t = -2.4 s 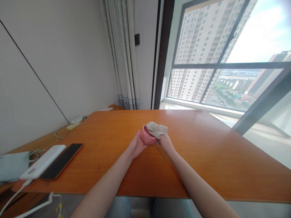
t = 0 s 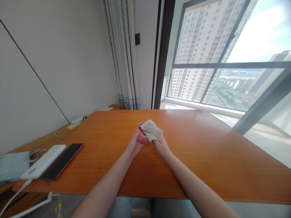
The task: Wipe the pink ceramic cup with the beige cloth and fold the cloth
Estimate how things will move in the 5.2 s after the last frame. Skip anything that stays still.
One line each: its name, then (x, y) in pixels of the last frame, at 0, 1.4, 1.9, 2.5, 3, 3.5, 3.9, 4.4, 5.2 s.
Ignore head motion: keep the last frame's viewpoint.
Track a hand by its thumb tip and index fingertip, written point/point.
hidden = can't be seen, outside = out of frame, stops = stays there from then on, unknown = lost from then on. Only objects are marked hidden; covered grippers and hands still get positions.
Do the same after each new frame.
pink ceramic cup: (143, 135) (148, 137) (143, 133) (152, 144) (149, 138) (153, 140) (151, 144) (152, 140) (146, 135)
beige cloth: hidden (166, 129) (155, 132) (156, 131) (158, 127) (158, 127) (156, 128) (159, 127) (157, 129)
left hand: (140, 130)/(143, 125) (142, 132)/(146, 130) (140, 130)/(139, 127) (146, 135)/(152, 137) (144, 132)/(147, 131) (143, 132)/(152, 134) (145, 134)/(149, 134) (143, 132)/(152, 133) (141, 131)/(145, 129)

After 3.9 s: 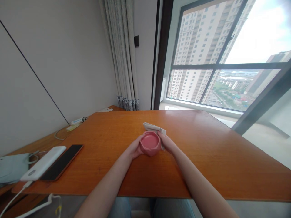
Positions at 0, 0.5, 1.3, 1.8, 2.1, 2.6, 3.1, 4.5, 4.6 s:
pink ceramic cup: (151, 144) (152, 140) (146, 135) (150, 143) (142, 135) (147, 135) (146, 132) (151, 136) (151, 141)
beige cloth: (156, 128) (159, 128) (157, 130) (155, 129) (153, 130) (159, 134) (155, 142) (157, 146) (158, 153)
left hand: (145, 135)/(149, 135) (143, 132)/(151, 134) (141, 131)/(145, 129) (147, 137)/(149, 136) (140, 132)/(140, 129) (142, 132)/(145, 128) (137, 129)/(142, 127) (141, 131)/(148, 133) (142, 133)/(151, 137)
right hand: (156, 129)/(152, 130) (156, 132)/(156, 126) (154, 133)/(153, 128) (155, 132)/(152, 131) (151, 136)/(151, 131) (158, 132)/(155, 131) (154, 131)/(149, 130) (157, 130)/(152, 132) (155, 131)/(152, 136)

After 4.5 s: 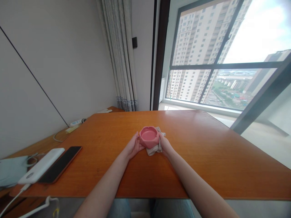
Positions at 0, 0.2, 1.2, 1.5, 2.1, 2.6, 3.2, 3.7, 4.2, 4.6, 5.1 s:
pink ceramic cup: (149, 137) (149, 141) (149, 142) (145, 136) (149, 143) (145, 137) (151, 140) (145, 133) (143, 132) (142, 133) (151, 136)
beige cloth: (156, 147) (157, 154) (158, 148) (153, 144) (156, 155) (154, 145) (157, 151) (152, 144) (150, 145) (151, 146) (152, 146)
left hand: (139, 132)/(147, 134) (141, 133)/(149, 138) (144, 136)/(147, 147) (140, 133)/(147, 142) (141, 134)/(149, 137) (138, 131)/(144, 132) (142, 134)/(148, 138) (138, 132)/(142, 133) (136, 132)/(140, 132) (136, 133)/(140, 134) (142, 134)/(145, 135)
right hand: (156, 131)/(151, 133) (153, 132)/(150, 136) (155, 132)/(152, 133) (154, 132)/(151, 131) (152, 132)/(149, 134) (153, 132)/(149, 134) (155, 130)/(151, 132) (154, 134)/(150, 134) (151, 138)/(150, 136) (156, 136)/(159, 136) (155, 136)/(153, 132)

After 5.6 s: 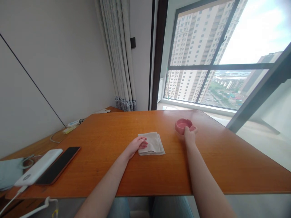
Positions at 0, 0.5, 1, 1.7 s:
left hand: (145, 139)/(146, 140) (145, 139)/(146, 140) (145, 139)/(147, 140) (150, 151)/(150, 150)
right hand: (187, 127)/(195, 127) (186, 126)/(194, 128) (190, 126)/(196, 126) (154, 138)/(155, 137)

